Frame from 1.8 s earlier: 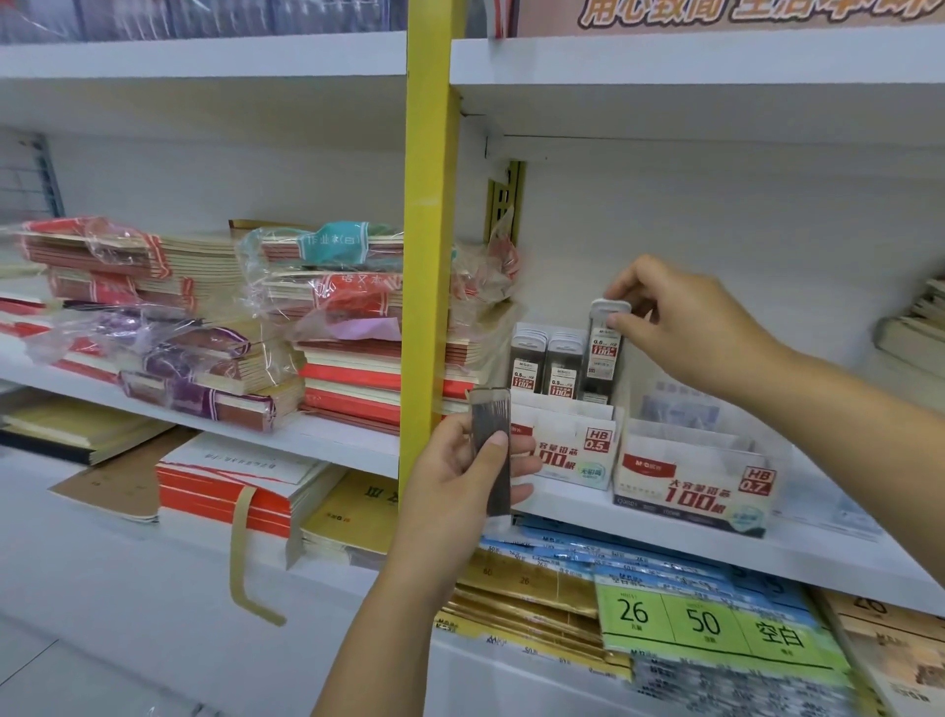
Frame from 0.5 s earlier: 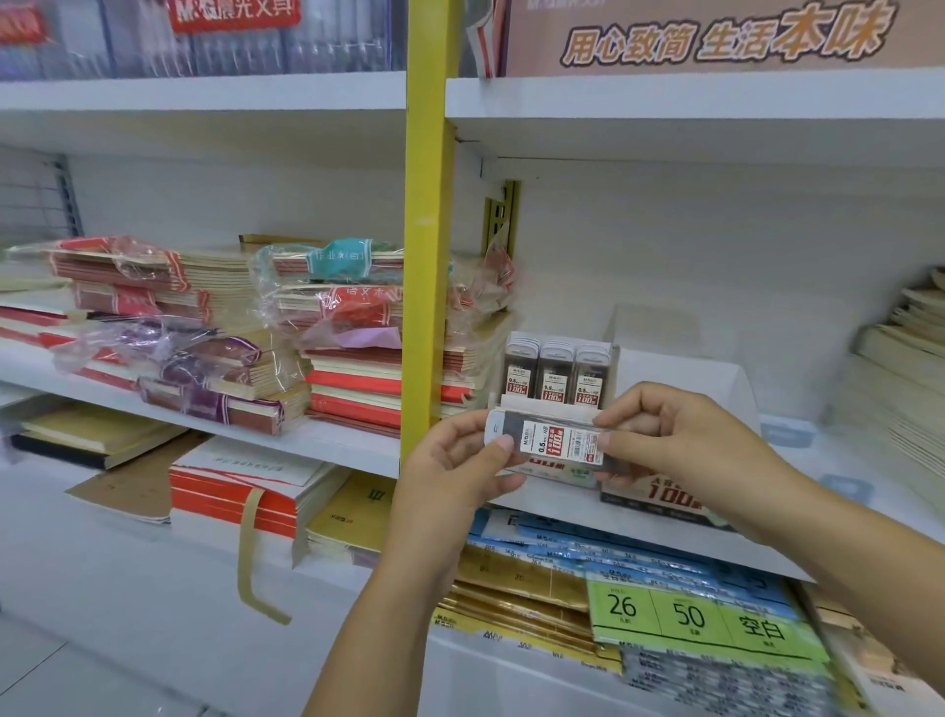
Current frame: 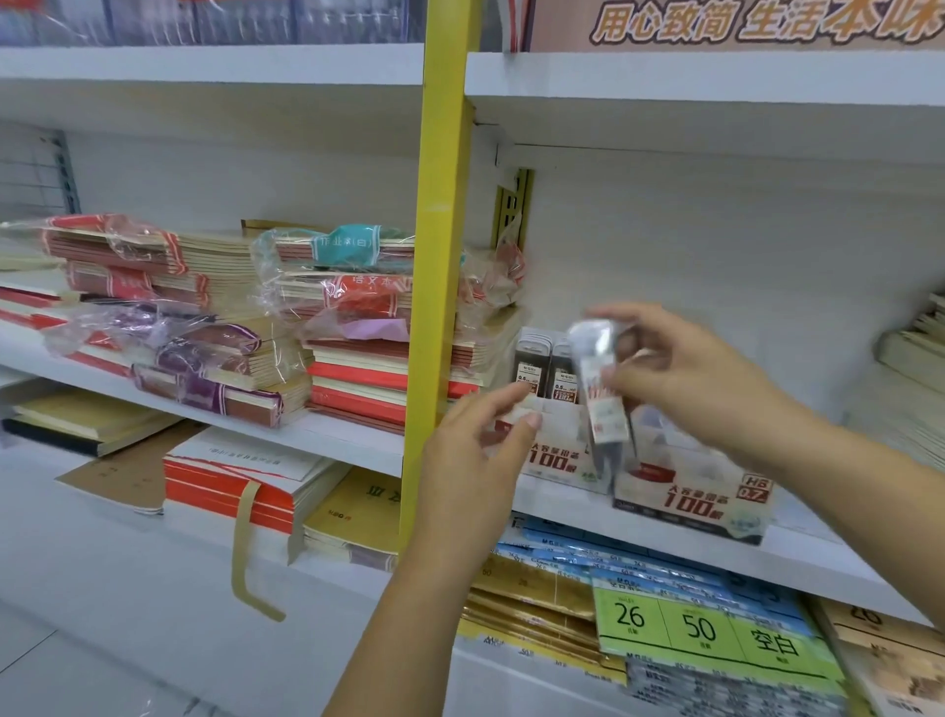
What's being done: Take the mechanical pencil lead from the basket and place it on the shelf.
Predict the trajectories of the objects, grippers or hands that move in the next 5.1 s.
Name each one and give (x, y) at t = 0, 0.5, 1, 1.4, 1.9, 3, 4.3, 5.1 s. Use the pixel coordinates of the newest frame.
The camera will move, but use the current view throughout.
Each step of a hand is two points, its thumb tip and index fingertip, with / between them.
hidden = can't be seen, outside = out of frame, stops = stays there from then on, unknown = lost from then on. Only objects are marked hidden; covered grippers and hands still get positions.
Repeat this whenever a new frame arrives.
pencil lead case: (602, 399) (606, 363) (597, 376) stops
pencil lead case: hidden hidden hidden hidden outside outside (644, 592) (655, 359)
pencil lead case: hidden hidden hidden hidden hidden outside (559, 560) (519, 438)
pencil lead case: hidden hidden hidden hidden hidden hidden (532, 556) (492, 445)
pencil lead case: hidden hidden hidden hidden hidden hidden (507, 565) (461, 456)
left hand: (531, 413)/(534, 376) (555, 447)/(546, 383) (553, 461)/(553, 398) outside outside outside (569, 608)/(553, 559) (522, 478)/(509, 446)
right hand: (596, 370)/(580, 309) (609, 350)/(611, 320) (654, 339)/(631, 321) outside outside outside (663, 592)/(697, 578) (653, 352)/(678, 291)

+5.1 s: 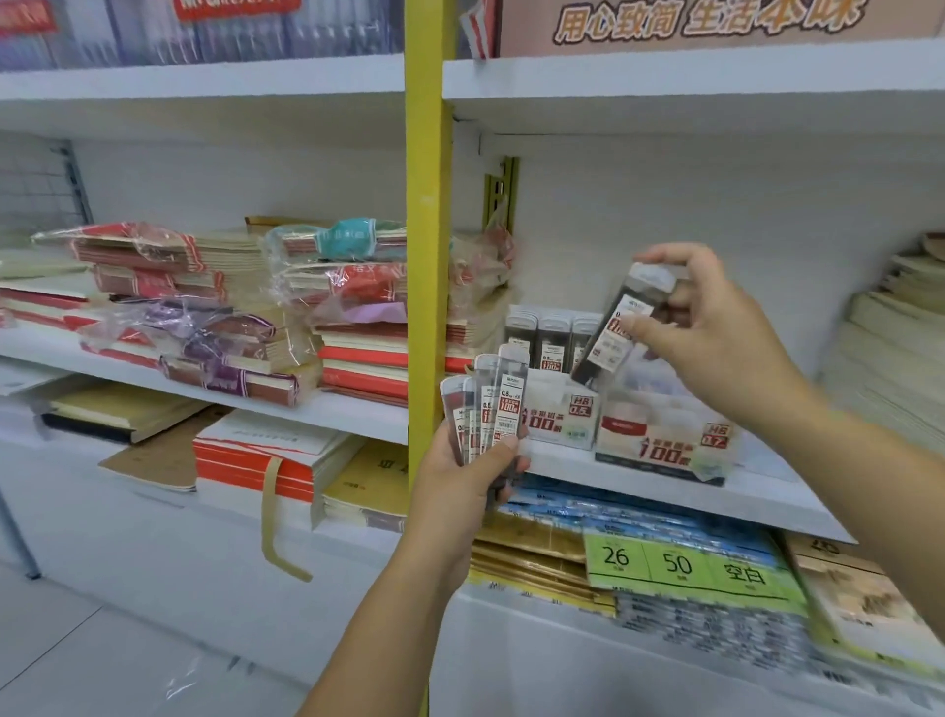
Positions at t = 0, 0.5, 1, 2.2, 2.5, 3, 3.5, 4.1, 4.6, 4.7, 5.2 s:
pencil lead case: (620, 325) (592, 334) (585, 357) stops
pencil lead case: (508, 402) (496, 393) (511, 392) (451, 399) (465, 399) (525, 322) (514, 353) (518, 350) (506, 355) stops
pencil lead case: (484, 409) (475, 395) (488, 397) (432, 410) (443, 411) (442, 426) (440, 427) (450, 426) (500, 363) (528, 310) (549, 354)
pencil lead case: (458, 420) (451, 412) (462, 413) (420, 416) (428, 414) (423, 413) (420, 412) (429, 416) (452, 429) stops
left hand: (511, 437)/(500, 410) (500, 420)/(487, 400) (513, 425)/(502, 402) (450, 410)/(450, 397) (466, 411)/(466, 394) (445, 414)/(452, 396) (437, 410)/(445, 390) (448, 413)/(458, 399) (455, 413)/(469, 398) (449, 416)/(462, 399) (450, 414)/(463, 405)
right hand: (618, 320)/(634, 265) (588, 327)/(580, 290) (561, 327)/(547, 307) (515, 319)/(518, 301) (481, 351)/(469, 338) (529, 298)/(529, 285) (509, 343)/(503, 307) (519, 320)/(515, 292) (508, 321)/(506, 308) (535, 280)/(533, 269) (506, 322)/(512, 314)

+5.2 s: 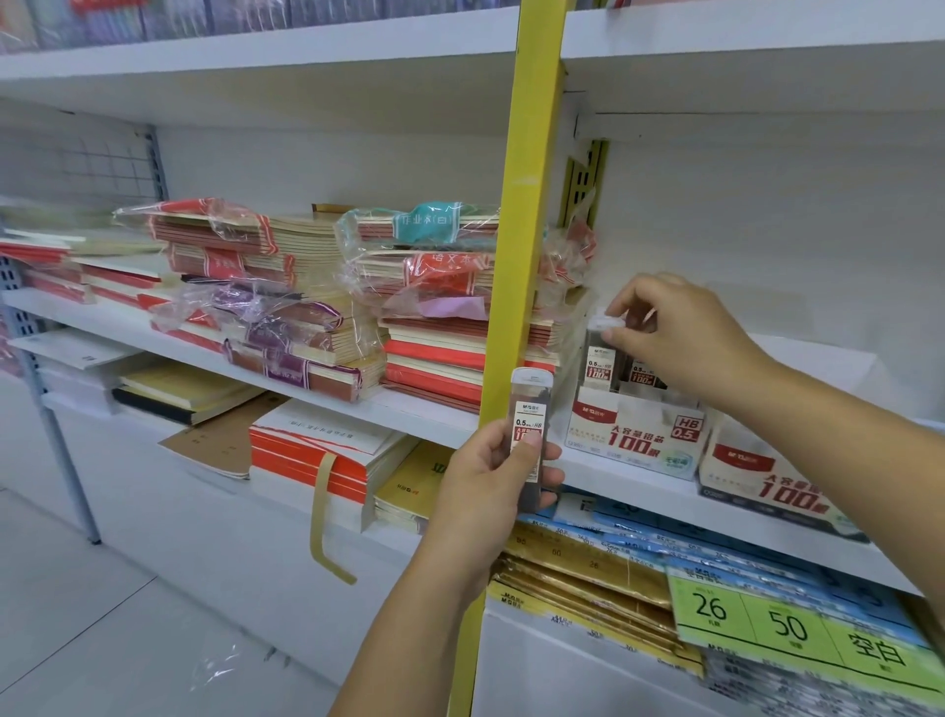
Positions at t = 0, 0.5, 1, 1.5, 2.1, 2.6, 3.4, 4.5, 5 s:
pencil lead case: (527, 435) (557, 429) (623, 327) (606, 359) stops
pencil lead case: hidden hidden hidden hidden hidden hidden outside outside (774, 704)
pencil lead case: hidden hidden hidden hidden hidden hidden hidden outside (688, 695)
left hand: (533, 427)/(548, 418) (562, 420)/(575, 409) (606, 442)/(583, 371) (603, 445)/(583, 378) outside outside outside outside/(648, 715) (764, 711)/(732, 696)
right hand: (599, 325)/(606, 317) (589, 362)/(568, 343) (640, 295)/(626, 271) (618, 329)/(610, 313) outside outside outside outside (786, 710)/(763, 636)

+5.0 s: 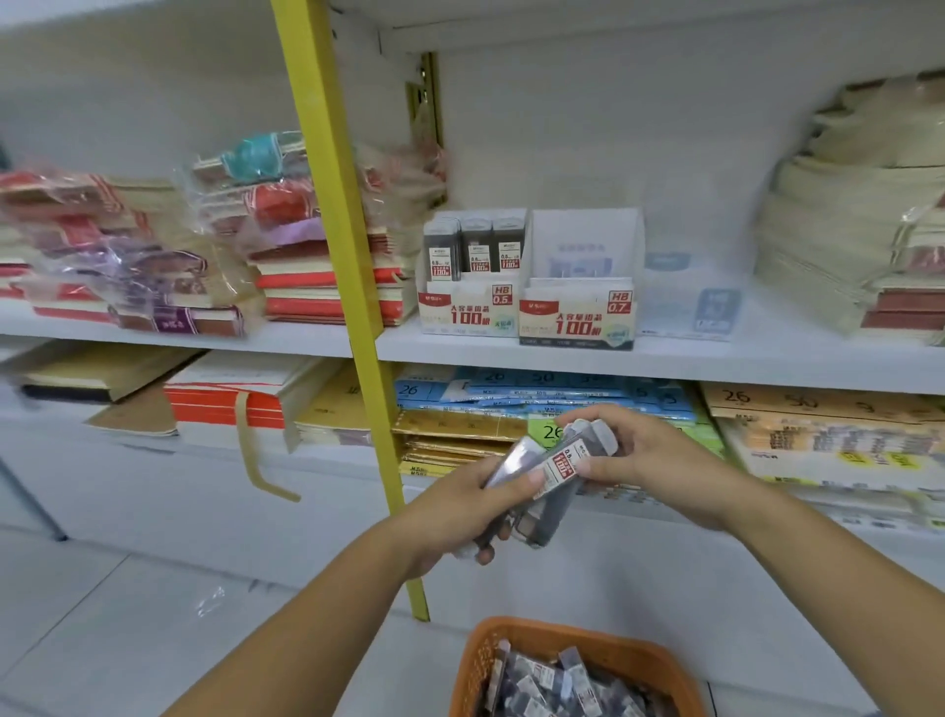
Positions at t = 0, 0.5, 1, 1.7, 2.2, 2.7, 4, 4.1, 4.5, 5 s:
pencil lead case: (561, 466) (539, 428) (492, 217) (475, 253) hidden hidden hidden hidden hidden hidden
pencil lead case: hidden (531, 398) (411, 330) (412, 312) (427, 301) (435, 297) (465, 252) (468, 251) (472, 252) hidden
pencil lead case: hidden hidden (402, 333) (403, 318) (416, 309) (401, 322) (396, 325) (394, 324) (400, 321) (433, 258)
pencil lead case: (506, 476) (487, 432) (377, 364) (379, 346) (388, 337) (374, 344) (369, 344) (367, 343) (371, 341) (381, 340)
left hand: (545, 467)/(544, 474) (531, 469)/(519, 425) (421, 368)/(402, 340) (422, 349)/(396, 321) (433, 341)/(417, 316) (419, 346)/(401, 324) (414, 340)/(391, 322) (411, 339)/(389, 320) (416, 339)/(395, 321) (425, 339)/(409, 321)
right hand: (570, 467)/(554, 426) (554, 415)/(554, 392) (510, 202)/(508, 177) (469, 220)/(470, 205) (429, 266)/(420, 251) (443, 259)/(438, 230) (465, 233)/(460, 226) (469, 220)/(463, 204) (473, 223)/(471, 206) (433, 212)/(429, 196)

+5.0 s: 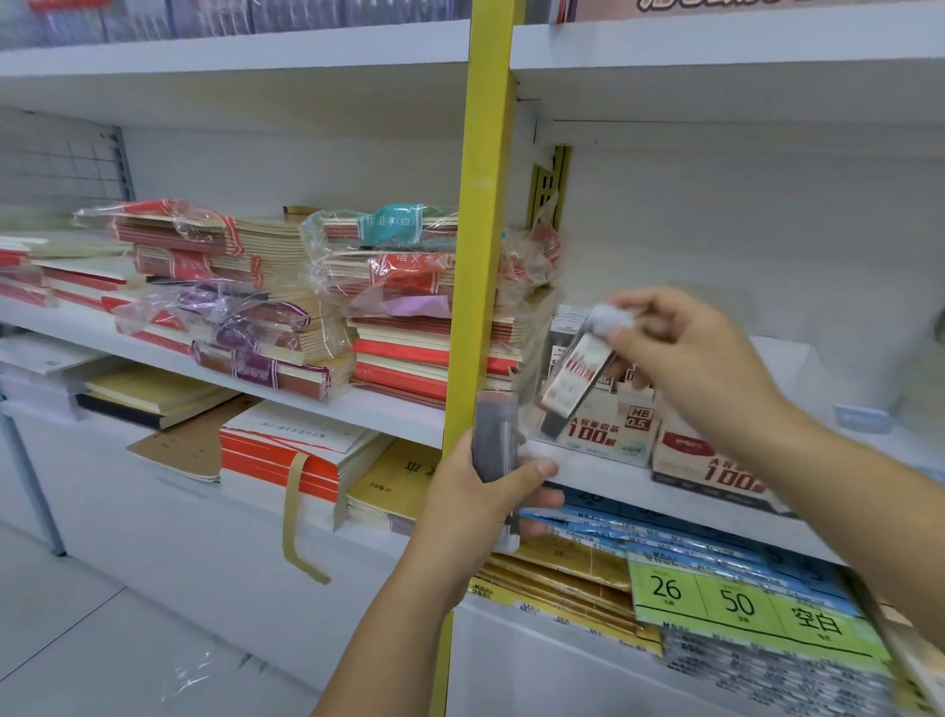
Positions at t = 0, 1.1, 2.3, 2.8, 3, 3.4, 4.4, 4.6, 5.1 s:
pencil lead case: (580, 370) (564, 354) stops
pencil lead case: (495, 448) (536, 440) (611, 391) (613, 342) (607, 354) (603, 362) stops
pencil lead case: hidden (505, 449) (498, 460) (503, 451) (506, 454) (527, 444) (629, 393) (669, 313) (641, 367)
left hand: (551, 460)/(530, 430) (551, 456)/(540, 430) (521, 433)/(535, 431) (513, 437)/(528, 434) (518, 439)/(530, 433) (538, 444)/(538, 425) (568, 408)/(559, 383) (598, 445)/(586, 379) (597, 452)/(582, 375)
right hand: (599, 322)/(596, 304) (555, 393)/(540, 367) (600, 380)/(590, 307) (611, 333)/(609, 289) (604, 341)/(611, 304) (603, 351)/(584, 334) (614, 365)/(607, 301) (672, 290)/(689, 254) (635, 343)/(640, 328)

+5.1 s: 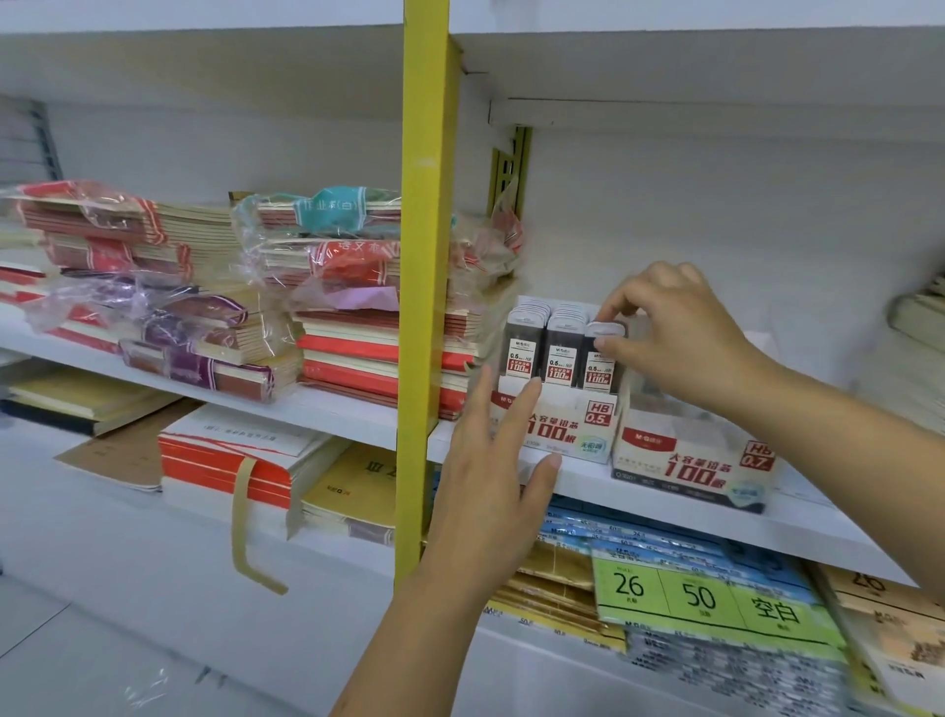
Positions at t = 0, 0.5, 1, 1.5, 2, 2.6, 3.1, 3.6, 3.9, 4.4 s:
left hand: (556, 450)/(539, 369) (519, 477)/(513, 420) outside outside outside outside outside outside outside outside
right hand: (595, 334)/(600, 319) (686, 377)/(652, 360) outside outside outside outside outside outside outside outside

